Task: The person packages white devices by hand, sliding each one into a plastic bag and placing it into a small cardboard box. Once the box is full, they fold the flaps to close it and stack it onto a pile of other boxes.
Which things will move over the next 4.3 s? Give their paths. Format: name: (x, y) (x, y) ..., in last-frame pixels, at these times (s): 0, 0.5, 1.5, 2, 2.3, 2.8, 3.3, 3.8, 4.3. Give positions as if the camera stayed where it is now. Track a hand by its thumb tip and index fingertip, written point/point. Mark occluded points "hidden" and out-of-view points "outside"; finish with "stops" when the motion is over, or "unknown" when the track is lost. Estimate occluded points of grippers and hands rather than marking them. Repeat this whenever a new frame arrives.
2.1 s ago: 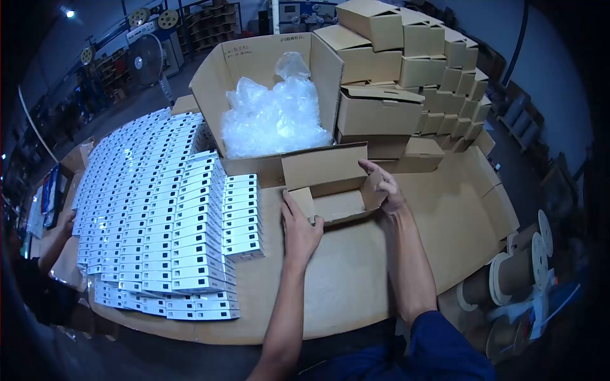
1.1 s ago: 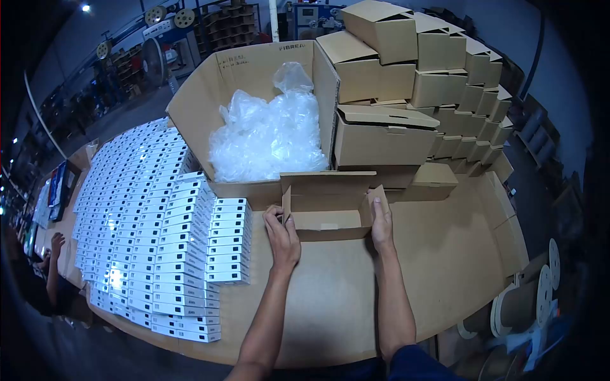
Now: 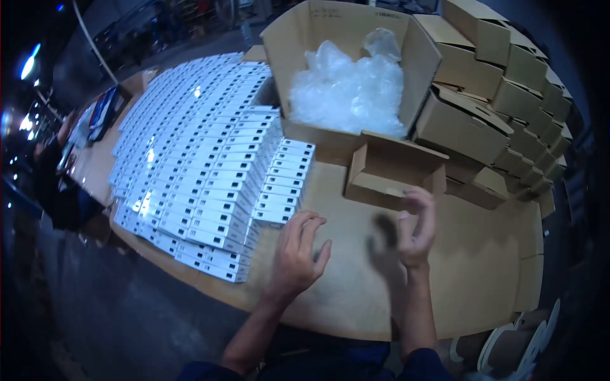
white square device: (270, 224) (266, 229) (381, 60) (373, 29) (363, 37) (408, 29) (375, 255) (380, 267) (373, 271)
clear plastic bag: hidden hidden (334, 55) (339, 42) (336, 40) (347, 38) (335, 274) (348, 280) (345, 286)
left hand: (325, 243)/(320, 218) (279, 249)/(274, 226) (330, 63)/(328, 55) (332, 30)/(330, 28) (331, 10)/(326, 7) (325, 17)/(329, 35) (300, 261)/(319, 264) (340, 282)/(346, 266) (347, 269)/(338, 270)
right hand: (402, 215)/(406, 196) (310, 228)/(291, 206) (380, 63)/(365, 56) (344, 38)/(360, 26) (347, 38)/(351, 39) (386, 39)/(385, 48) (364, 270)/(359, 270) (361, 280)/(361, 277) (355, 284)/(360, 279)

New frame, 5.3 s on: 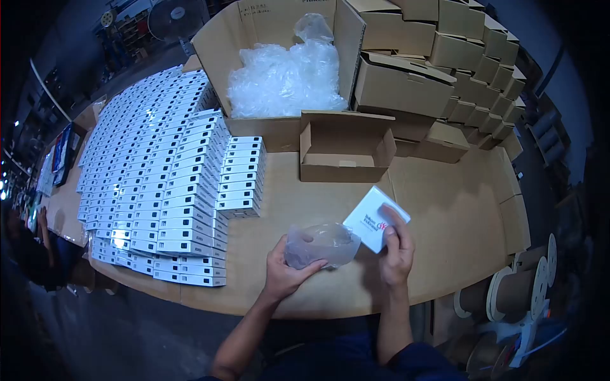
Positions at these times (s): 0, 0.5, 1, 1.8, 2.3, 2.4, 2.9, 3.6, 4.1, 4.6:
white square device: (376, 218) (344, 216) (316, 217) (308, 222) (309, 234) (313, 234) (316, 239) (314, 241) (320, 241) (325, 220)
clear plastic bag: (322, 245) (311, 246) (315, 249) (307, 246) (304, 230) (307, 230) (310, 238) (308, 238) (316, 242) (320, 220)
left hand: (325, 263)/(309, 242) (317, 256)/(302, 235) (315, 258)/(300, 233) (277, 234)/(291, 227) (274, 234)/(283, 213) (276, 233)/(284, 212) (297, 237)/(306, 233) (279, 230)/(285, 226) (313, 248)/(316, 236) (319, 230)/(320, 206)
right hand: (382, 230)/(383, 210) (352, 214)/(364, 193) (337, 211)/(320, 207) (332, 237)/(333, 229) (336, 235)/(340, 217) (324, 243)/(330, 216) (331, 239)/(328, 235) (323, 251)/(321, 233) (329, 249)/(326, 232) (347, 231)/(348, 222)

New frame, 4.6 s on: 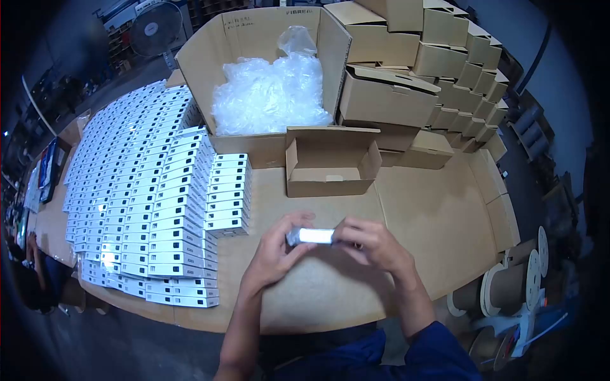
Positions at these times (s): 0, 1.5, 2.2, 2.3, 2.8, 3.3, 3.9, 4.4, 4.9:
white square device: (315, 236) (364, 164) stops
clear plastic bag: (311, 236) (363, 163) stops
white square device: hidden (221, 230) (222, 239) (225, 241) (270, 204) (317, 43) (311, 45) (317, 105) (319, 202)
clear plastic bag: hidden hidden hidden hidden hidden hidden (261, 80) (275, 125) (308, 242)
left hand: (311, 247)/(310, 223) (268, 250)/(260, 227) (236, 252)/(230, 234) (238, 256)/(232, 240) (285, 243)/(281, 223) (282, 103)/(282, 91) (256, 72)/(253, 70) (259, 144)/(250, 130) (290, 259)/(286, 210)
right hand: (338, 246)/(339, 237) (304, 215)/(296, 197) (260, 227)/(238, 209) (262, 228)/(242, 204) (286, 205)/(273, 205) (318, 57)/(300, 48) (303, 63)/(295, 51) (307, 125)/(304, 121) (322, 220)/(321, 223)

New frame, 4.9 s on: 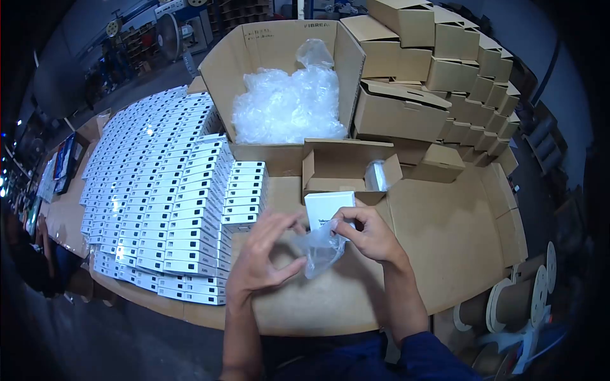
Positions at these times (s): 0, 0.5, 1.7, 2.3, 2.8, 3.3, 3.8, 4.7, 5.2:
white square device: (330, 211) (328, 241) (339, 238) (338, 245) (337, 251) (344, 241) (347, 246) (337, 239) (317, 238)
clear plastic bag: (317, 248) (312, 243) (306, 239) (311, 257) (308, 256) (306, 234) (305, 248) (320, 265) (317, 268)
left hand: (300, 263)/(299, 217) (291, 244)/(293, 245) (295, 242)/(282, 228) (303, 231)/(302, 236) (298, 228)/(299, 229) (290, 247)/(290, 231) (318, 269)/(305, 249) (325, 278)/(313, 257) (317, 271)/(312, 250)
right hand: (331, 228)/(331, 231) (313, 256)/(313, 240) (324, 262)/(332, 255) (331, 264)/(332, 261) (326, 267)/(326, 266) (334, 256)/(330, 256) (342, 260)/(338, 257) (363, 250)/(353, 247) (346, 237)/(324, 228)

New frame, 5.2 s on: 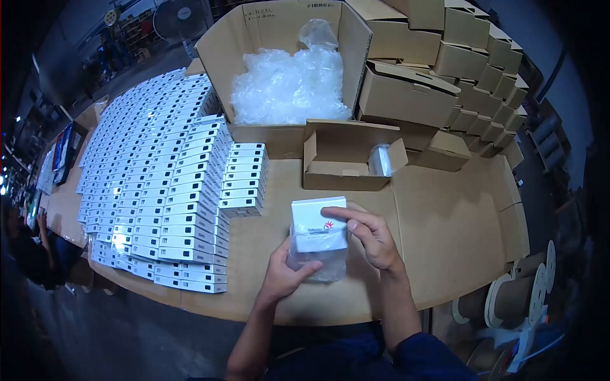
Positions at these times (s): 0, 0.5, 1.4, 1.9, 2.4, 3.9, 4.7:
white square device: (319, 224) (319, 235) (317, 249) (319, 243) (322, 244) (376, 153) (370, 161)
clear plastic bag: (317, 255) (315, 255) (314, 249) (317, 240) (314, 243) (376, 151) (368, 160)
left hand: (318, 259)/(313, 236) (287, 246)/(301, 235) (296, 243)/(306, 237) (287, 236)/(304, 237) (309, 254)/(309, 234) (316, 209)/(310, 172) (278, 236)/(271, 213)
right hand: (349, 224)/(326, 213) (344, 235)/(341, 228) (319, 252)/(317, 243) (326, 263)/(322, 246) (326, 252)/(325, 235) (379, 163)/(385, 160) (323, 207)/(317, 186)

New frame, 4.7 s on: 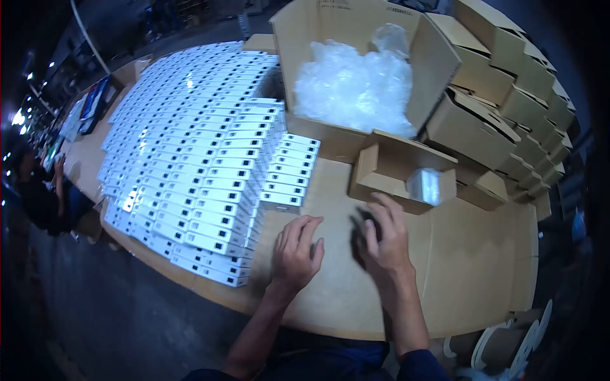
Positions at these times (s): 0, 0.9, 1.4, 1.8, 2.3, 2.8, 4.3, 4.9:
white square device: (280, 207) (286, 227) (382, 163) (428, 44) (415, 48) (400, 55) (390, 270) (380, 280)
clear plastic bag: hidden hidden hidden hidden (372, 77) (370, 80) (365, 278) (345, 286)
left hand: (318, 243)/(317, 220) (288, 245)/(290, 230) (342, 180)/(352, 157) (400, 128)/(386, 119) (361, 61)/(355, 62) (357, 50)/(346, 52) (356, 284)/(358, 278) (339, 259)/(334, 251)
right hand: (371, 224)/(372, 203) (346, 229)/(325, 196) (386, 174)/(370, 176) (422, 62)/(410, 50) (405, 59)/(397, 45) (390, 68)/(385, 67) (367, 287)/(373, 281) (364, 291)/(367, 287)

